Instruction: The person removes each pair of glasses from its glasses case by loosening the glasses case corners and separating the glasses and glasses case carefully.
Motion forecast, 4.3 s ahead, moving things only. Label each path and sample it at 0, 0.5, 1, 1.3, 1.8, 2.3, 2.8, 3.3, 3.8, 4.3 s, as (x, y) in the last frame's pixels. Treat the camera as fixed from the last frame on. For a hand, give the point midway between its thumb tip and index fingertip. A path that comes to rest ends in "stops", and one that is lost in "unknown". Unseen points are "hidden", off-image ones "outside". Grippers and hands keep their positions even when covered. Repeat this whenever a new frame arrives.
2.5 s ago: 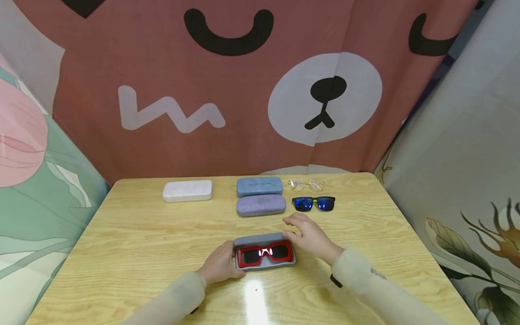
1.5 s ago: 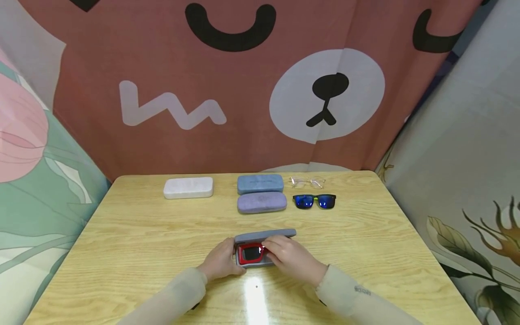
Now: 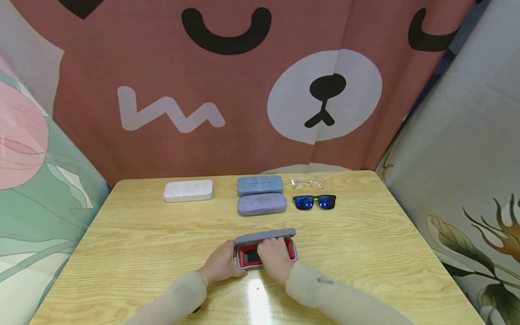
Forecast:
red sunglasses: (262, 253) (263, 253) (263, 254) (266, 258) (277, 260) (289, 257) (300, 254) (312, 250) (320, 246) (327, 241)
right hand: (267, 254) (270, 254) (268, 254) (272, 258) (285, 259) (297, 255) (308, 255) (320, 250) (328, 246) (334, 242)

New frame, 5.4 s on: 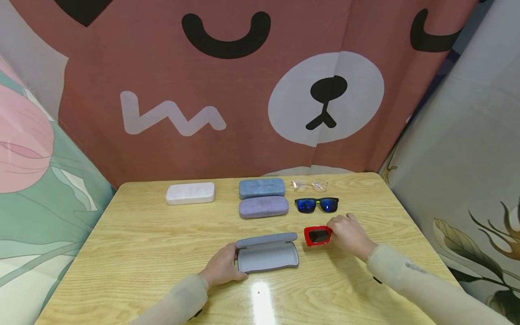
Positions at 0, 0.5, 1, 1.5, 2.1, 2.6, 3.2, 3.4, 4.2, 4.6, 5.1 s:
red sunglasses: (329, 234) (328, 230) (325, 228) stops
right hand: (335, 234) (334, 231) (330, 228) (328, 224) (326, 223) (326, 222) (331, 222) (332, 223) (321, 228) (308, 234) (288, 238)

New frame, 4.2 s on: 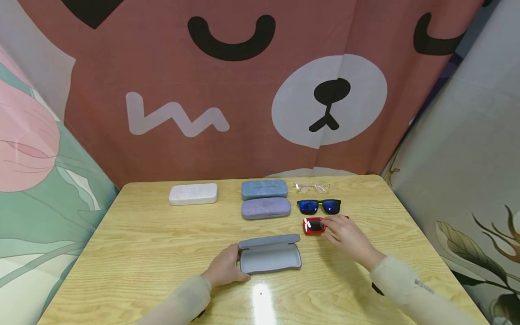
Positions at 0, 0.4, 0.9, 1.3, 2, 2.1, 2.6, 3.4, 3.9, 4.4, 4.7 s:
gray glasses case: (270, 254) (269, 254) (270, 254) (270, 255) (270, 257) (270, 257) (270, 258) (270, 258) (270, 259) (269, 250) (269, 239)
left hand: (250, 264) (250, 265) (251, 265) (251, 265) (250, 268) (251, 267) (250, 265) (250, 266) (249, 266) (248, 254) (249, 244)
right hand: (324, 229) (311, 236) (291, 239) (279, 241) (279, 246) (280, 247) (279, 252) (279, 261) (278, 262) (281, 251) (283, 239)

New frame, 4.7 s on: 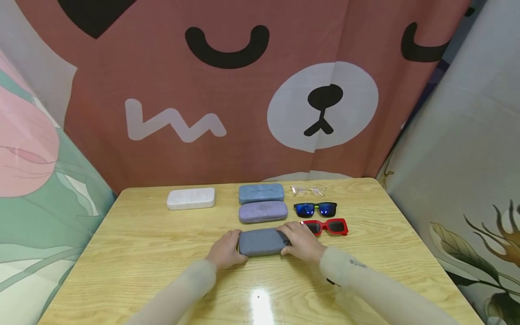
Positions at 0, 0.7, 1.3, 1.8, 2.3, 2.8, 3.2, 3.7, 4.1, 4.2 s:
gray glasses case: (266, 242) (264, 233) (263, 230) (264, 231) (252, 230) stops
left hand: (246, 246) (246, 238) (247, 236) (244, 237) (218, 240) (204, 240) (182, 232) (170, 220) (170, 215) (170, 214)
right hand: (280, 241) (280, 234) (279, 233) (279, 232) (281, 229) (291, 227) (274, 219) (249, 207) (236, 203) (235, 203)

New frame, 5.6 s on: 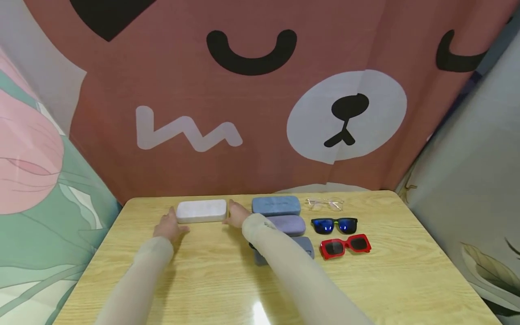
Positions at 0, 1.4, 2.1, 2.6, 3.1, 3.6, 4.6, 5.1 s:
white glasses case: (202, 211) (200, 221) (204, 229) (213, 235) (222, 241) (231, 248) (253, 262) (261, 271)
left hand: (181, 219) (187, 220) (190, 233) (198, 240) (205, 246) (214, 254) (233, 267) (241, 275)
right hand: (227, 211) (222, 222) (229, 230) (237, 233) (245, 238) (256, 245) (278, 259) (287, 267)

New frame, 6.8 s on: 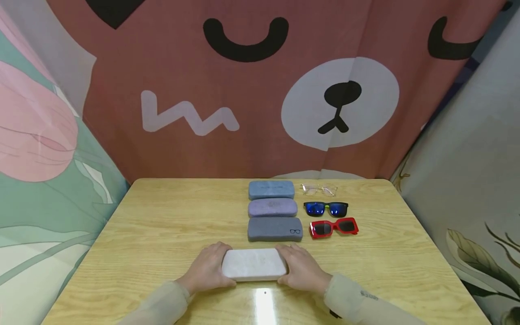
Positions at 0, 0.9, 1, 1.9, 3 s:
white glasses case: (254, 265) (265, 269) (267, 268) (279, 268) (282, 267)
left hand: (236, 269) (246, 271) (247, 272) (259, 272) (262, 272)
right hand: (279, 264) (288, 270) (291, 270) (301, 268) (302, 268)

